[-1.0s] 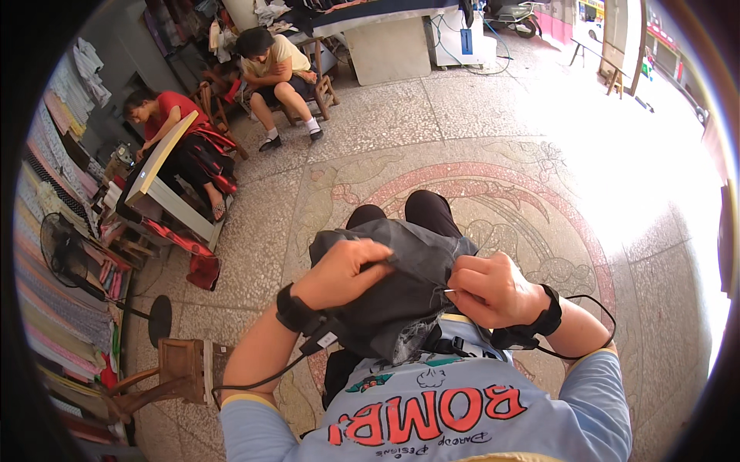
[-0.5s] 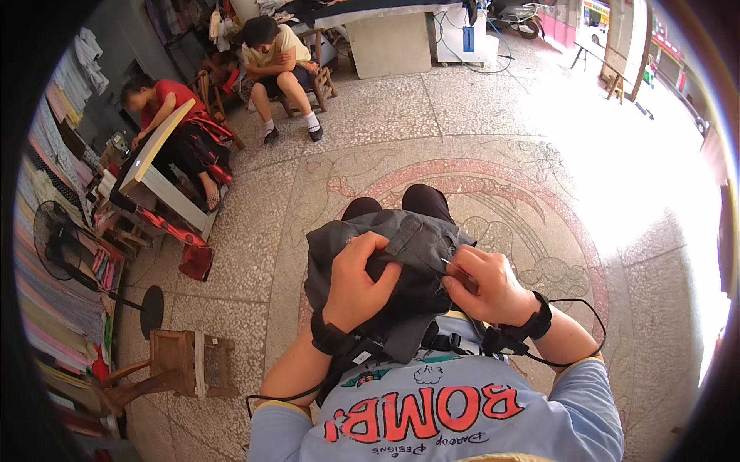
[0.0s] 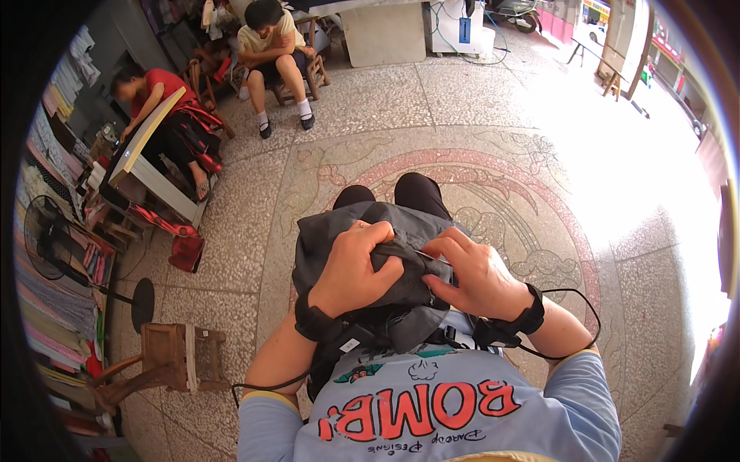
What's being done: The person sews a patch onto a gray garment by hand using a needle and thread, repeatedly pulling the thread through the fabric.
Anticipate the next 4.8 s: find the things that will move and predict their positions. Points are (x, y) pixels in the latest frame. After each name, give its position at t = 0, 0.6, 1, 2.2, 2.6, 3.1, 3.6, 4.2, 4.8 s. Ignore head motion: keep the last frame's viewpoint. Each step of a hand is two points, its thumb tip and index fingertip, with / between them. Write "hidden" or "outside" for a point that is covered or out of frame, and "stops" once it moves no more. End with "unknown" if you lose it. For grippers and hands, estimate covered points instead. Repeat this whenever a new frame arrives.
dark gray garment: (376, 268) (379, 265) (383, 265) (395, 264) (399, 261) (398, 262) (395, 265) (392, 259) (387, 256)
thin metal needle tool: (429, 256) (421, 242) (416, 255) (493, 257) (495, 270) (505, 253) (494, 244) (460, 247) (460, 274)
left hand: (392, 260)/(382, 248) (415, 282)/(394, 264) (408, 275)/(409, 271) (418, 255)/(403, 222) (393, 247)/(392, 234) (409, 260)/(411, 243) (410, 236)/(412, 235) (425, 275)/(435, 264) (430, 313)/(444, 303)
right hand: (433, 278)/(430, 253) (424, 267)/(429, 259) (427, 271)/(431, 262) (471, 255)/(467, 245) (477, 258)/(478, 254) (487, 248)/(484, 238) (475, 239)/(475, 232) (463, 238)/(463, 242) (450, 289)/(450, 292)

